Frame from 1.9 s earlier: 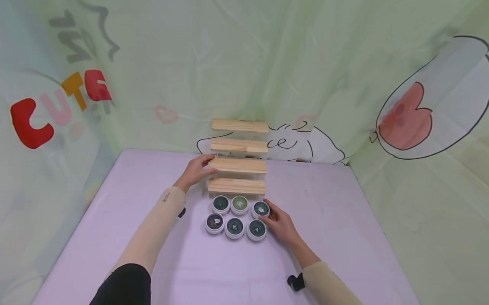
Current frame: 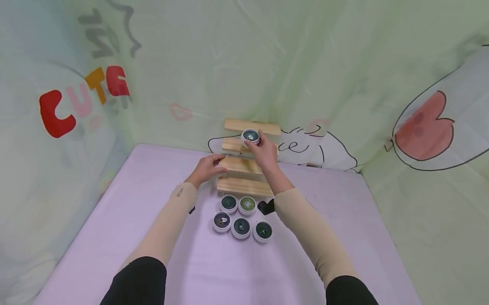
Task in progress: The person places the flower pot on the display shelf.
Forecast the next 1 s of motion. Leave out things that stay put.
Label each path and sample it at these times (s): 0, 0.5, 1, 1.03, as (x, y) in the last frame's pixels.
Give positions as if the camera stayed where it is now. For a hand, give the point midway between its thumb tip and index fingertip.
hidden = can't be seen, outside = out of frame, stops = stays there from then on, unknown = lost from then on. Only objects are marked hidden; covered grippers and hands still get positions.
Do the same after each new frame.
small white pot with blue-green succulent: (251, 137) (247, 126) (244, 121) (244, 121)
right hand: (264, 134) (260, 124) (258, 118) (258, 118)

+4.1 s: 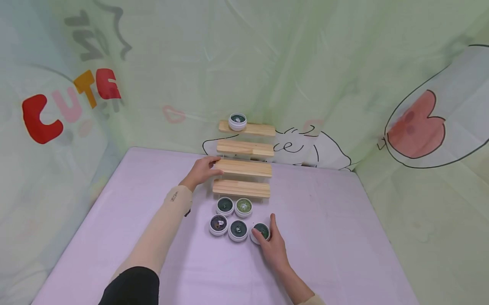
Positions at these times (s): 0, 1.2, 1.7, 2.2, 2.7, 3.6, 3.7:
small white pot with dark green succulent: (260, 233) (261, 231) (267, 211) (269, 185) (271, 162) (265, 131) (264, 131)
right hand: (274, 221) (271, 222) (278, 204) (280, 177) (281, 155) (277, 124) (276, 124)

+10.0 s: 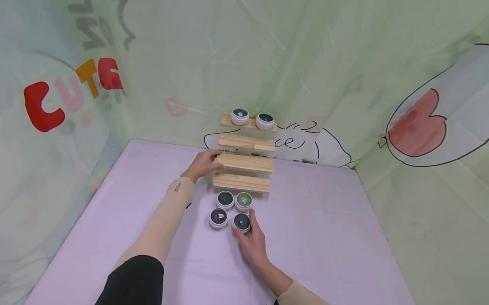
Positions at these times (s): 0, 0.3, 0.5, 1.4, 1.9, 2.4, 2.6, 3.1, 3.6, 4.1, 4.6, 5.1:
small white pot with dark green succulent: (241, 222) (244, 218) (246, 209) (249, 162) (242, 145) (239, 141) (238, 138) stops
right hand: (254, 218) (257, 213) (259, 205) (262, 157) (255, 142) (252, 137) (251, 134) (251, 131) (251, 131) (247, 136) (254, 142) (259, 158)

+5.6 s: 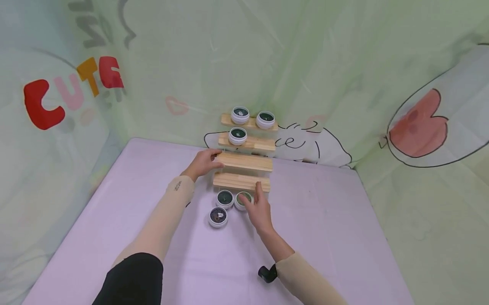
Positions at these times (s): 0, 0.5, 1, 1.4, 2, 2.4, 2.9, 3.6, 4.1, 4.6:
small white pot with light green succulent: (243, 200) (243, 200) (243, 199) (245, 200) (246, 201) (253, 180) (263, 146) (262, 141) stops
right hand: (261, 187) (259, 200) (256, 197) (257, 197) (258, 197) (265, 176) (276, 143) unknown

